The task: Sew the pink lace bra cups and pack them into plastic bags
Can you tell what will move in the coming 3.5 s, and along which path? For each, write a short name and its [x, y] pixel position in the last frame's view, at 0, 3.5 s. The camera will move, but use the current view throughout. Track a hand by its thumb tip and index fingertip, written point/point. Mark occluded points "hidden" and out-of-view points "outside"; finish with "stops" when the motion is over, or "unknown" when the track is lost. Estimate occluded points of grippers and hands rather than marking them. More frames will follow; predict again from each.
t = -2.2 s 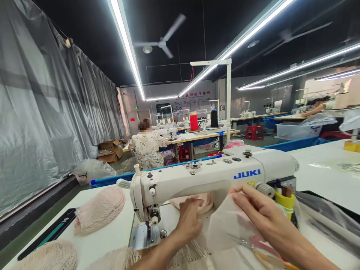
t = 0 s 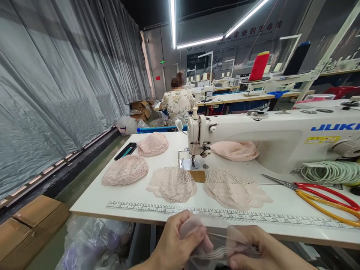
sheer pink mesh lining piece: [217, 244] outside
right hand: [223, 253]/[235, 256] outside

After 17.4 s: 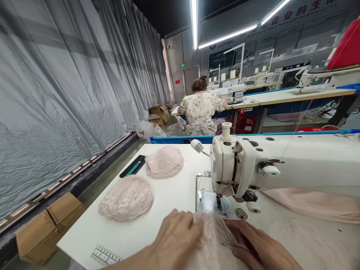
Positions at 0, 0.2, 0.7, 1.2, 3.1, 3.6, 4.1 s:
pink lace cup panel: [213, 244] [207, 242] [207, 238] [218, 229] [217, 212] [210, 201] [208, 192]
sheer pink mesh lining piece: [194, 259] [185, 257] [185, 249] [208, 238] [195, 202] [194, 192] [196, 185]
left hand: [197, 239]/[202, 230] [183, 221]/[182, 224] [208, 209]/[214, 208] [220, 218]/[212, 211] [221, 234]/[217, 242] [221, 223]/[221, 223] [223, 219]/[219, 211]

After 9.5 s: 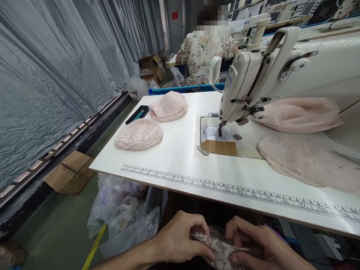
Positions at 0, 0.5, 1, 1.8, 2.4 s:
pink lace cup panel: [219, 250] [220, 249] [212, 253] [219, 255] [202, 233]
left hand: [218, 261]/[210, 244] [215, 233]/[209, 238] [207, 214]/[210, 226] [224, 259]/[219, 252] [203, 222]/[201, 220]

